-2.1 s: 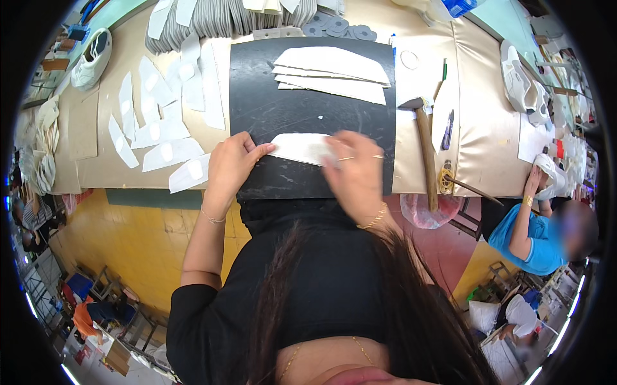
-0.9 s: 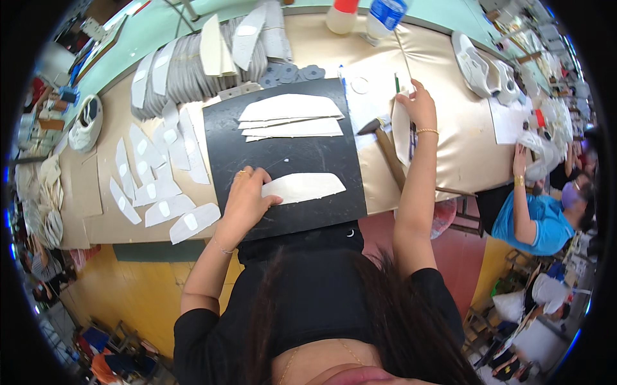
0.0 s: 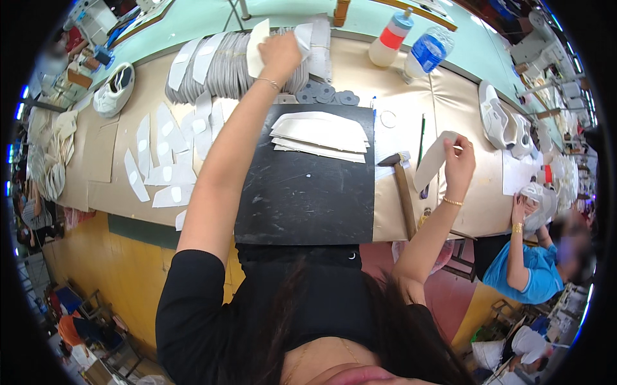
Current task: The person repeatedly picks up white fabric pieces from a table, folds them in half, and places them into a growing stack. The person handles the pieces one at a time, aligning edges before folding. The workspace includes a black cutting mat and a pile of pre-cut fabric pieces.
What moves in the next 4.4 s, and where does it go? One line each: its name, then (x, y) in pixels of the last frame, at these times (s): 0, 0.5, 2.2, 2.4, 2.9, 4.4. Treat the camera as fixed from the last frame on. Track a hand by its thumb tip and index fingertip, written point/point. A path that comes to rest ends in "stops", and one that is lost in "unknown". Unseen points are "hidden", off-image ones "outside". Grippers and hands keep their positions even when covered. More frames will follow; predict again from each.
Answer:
cream layered fabric piece: (433, 160) (452, 147) (312, 207) (312, 207) (320, 202) (321, 199)
grey fabric piece with white patch: (303, 40) (361, 176) (312, 195) (312, 195) hidden (321, 194)
left hand: (301, 52)/(288, 42) (341, 178)/(347, 161) (282, 207)/(273, 217) (282, 209)/(270, 217) (269, 208)/(250, 214) (293, 211)/(295, 214)
right hand: (446, 139)/(452, 135) (484, 162)/(491, 158) (352, 201)/(355, 204) (351, 201)/(354, 204) (264, 232)/(261, 197) (296, 224)/(311, 222)

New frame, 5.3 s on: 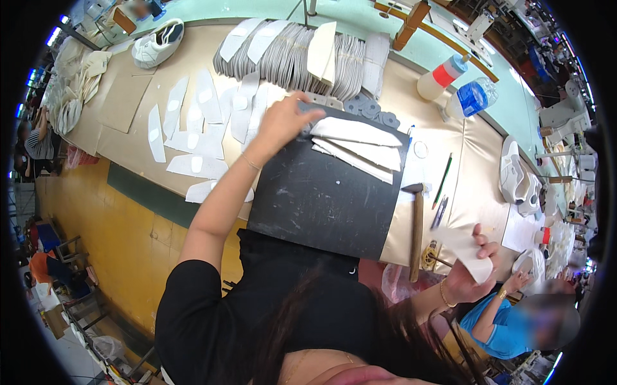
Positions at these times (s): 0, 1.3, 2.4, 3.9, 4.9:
cream layered fabric piece: (465, 251) (376, 229) (344, 206) (356, 200) (375, 204)
grey fabric piece with white patch: (265, 38) (340, 203) hidden hidden (365, 198)
left hand: (316, 108)/(301, 104) (312, 204)/(312, 184) (314, 197)/(302, 206) (316, 202)/(312, 181) (352, 205)/(347, 213)
right hand: (486, 286)/(481, 261) (381, 217)/(379, 213) (376, 210)/(378, 220) (365, 218)/(396, 197) (340, 215)/(359, 216)

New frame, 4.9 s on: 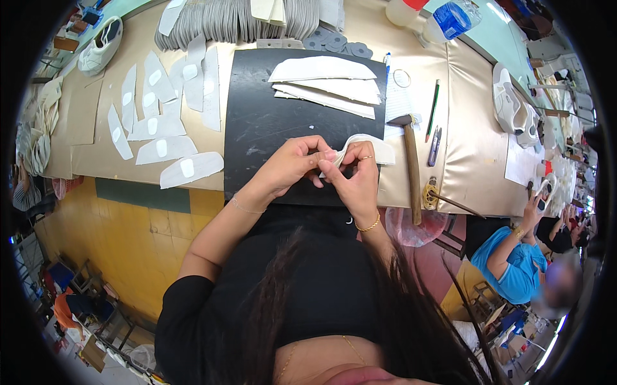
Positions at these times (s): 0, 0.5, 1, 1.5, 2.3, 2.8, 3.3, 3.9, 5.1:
cream layered fabric piece: (360, 145) (361, 148) (361, 147) (359, 155) (432, 192) (402, 163) (431, 179) (318, 171) (320, 153)
grey fabric piece with white patch: (349, 141) (351, 141) (350, 142) (333, 169) (323, 64) stops
grey fabric piece with white patch: (190, 168) (190, 168) (190, 168) (190, 168) (190, 168) (191, 167) (326, 157) (317, 147) hidden
left hand: (333, 151)/(330, 160) (339, 155)/(334, 165) (345, 160)/(339, 168) (336, 156)/(333, 163) (183, 135)/(170, 136) (181, 178)/(171, 170) (286, 153)/(284, 140) (283, 164)/(286, 171) (282, 150)/(265, 157)
right hand: (322, 164)/(345, 161) (329, 171)/(346, 169) (334, 176)/(348, 172) (357, 179)/(362, 178) (463, 211)/(457, 179) (412, 152)/(422, 120) (453, 166)/(452, 155) (350, 180)/(353, 182) (359, 161)/(367, 163)

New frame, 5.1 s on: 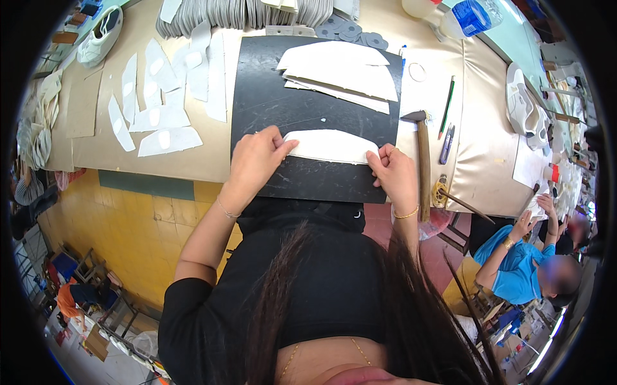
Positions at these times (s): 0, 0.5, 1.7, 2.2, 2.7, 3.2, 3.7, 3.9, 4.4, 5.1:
cream layered fabric piece: (331, 146) (348, 146) (341, 159) (333, 151) (413, 167) (440, 176) (384, 155) (396, 163) (396, 182) (333, 155)
grey fabric piece with white patch: hidden hidden hidden (317, 151) (343, 130) (346, 52) stops
grey fabric piece with white patch: (168, 141) (168, 141) (168, 141) (168, 141) (168, 141) (168, 141) (171, 139) (156, 144) (335, 159) hidden
left hand: (291, 142)/(273, 149) (285, 146)/(267, 138) (330, 144)/(331, 141) (307, 148)/(312, 141) (312, 125)/(314, 120) (201, 86)/(194, 76) (153, 144)/(142, 143) (149, 140)/(142, 125) (299, 157)/(296, 134) (296, 148)/(287, 157)
right hand: (370, 155)/(378, 158) (291, 171)/(300, 128) (316, 157)/(337, 152) (316, 165)/(325, 160) (442, 180)/(430, 168) (468, 192)/(464, 171) (405, 145)/(411, 118) (419, 143)/(415, 128) (403, 158)/(399, 150) (372, 159)/(375, 167)

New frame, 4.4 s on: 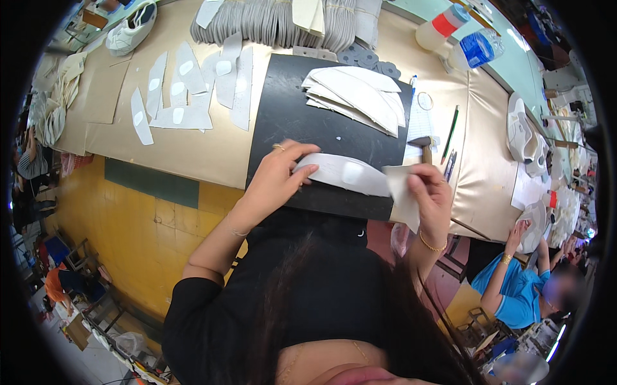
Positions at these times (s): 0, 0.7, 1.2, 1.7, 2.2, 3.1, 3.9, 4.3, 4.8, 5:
cream layered fabric piece: (402, 195) (340, 173) (339, 174) (337, 174) (348, 177) (357, 154) (350, 80) stops
grey fabric piece with white patch: (347, 173) hidden hidden hidden hidden (360, 143) hidden hidden hidden hidden
bunch of cream fabric pieces: hidden hidden hidden hidden hidden hidden (339, 41) (376, 82) (362, 122) (351, 112)
cream curved fabric piece: hidden hidden hidden hidden hidden hidden hidden hidden (404, 111) (446, 117)
left hand: (314, 169)/(312, 148) (310, 162)/(300, 171) (308, 161)/(297, 171) (304, 163)/(283, 171) (295, 164)/(272, 167) (335, 146)/(332, 132) (320, 35)/(323, 38) (375, 102)/(364, 110) (364, 124)/(350, 119) (322, 114)/(319, 107)
right hand: (408, 177)/(405, 170) (378, 180)/(380, 187) (376, 178)/(379, 186) (376, 182)/(383, 186) (295, 193)/(305, 151) (371, 182)/(387, 156) (361, 132)/(372, 109) (363, 146)/(381, 120) (436, 132)/(425, 121) (493, 149)/(480, 140)

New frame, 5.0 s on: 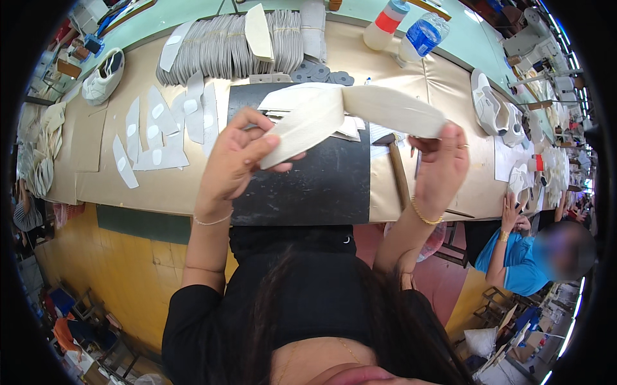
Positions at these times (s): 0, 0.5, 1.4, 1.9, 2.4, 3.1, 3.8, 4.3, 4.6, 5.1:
bunch of cream fabric pieces: (305, 127) (250, 66) (260, 89) stops
cream curved fabric piece: (397, 110) (414, 123) (320, 158) (318, 163) (321, 167) (312, 191) (324, 171) (298, 156) (310, 170) (305, 160)
clear plastic backing film: hidden hidden hidden hidden hidden hidden (354, 240) (414, 240) hidden hidden
left hand: (275, 134)/(273, 129) (220, 99)/(221, 85) (322, 164)/(331, 136) (318, 171)/(325, 140) (321, 179)/(327, 146) (303, 189)/(314, 150) (309, 145)/(306, 118) (272, 159)/(277, 148) (283, 190)/(287, 193) (261, 147)/(273, 144)
right hand: (450, 128)/(437, 123) (476, 149)/(462, 136) (340, 152)/(360, 140) (336, 150)/(348, 151) (342, 152)/(359, 138) (313, 194)/(320, 195) (374, 255)/(382, 254) (426, 241)/(428, 239) (424, 233)/(435, 233) (373, 257)/(374, 256)

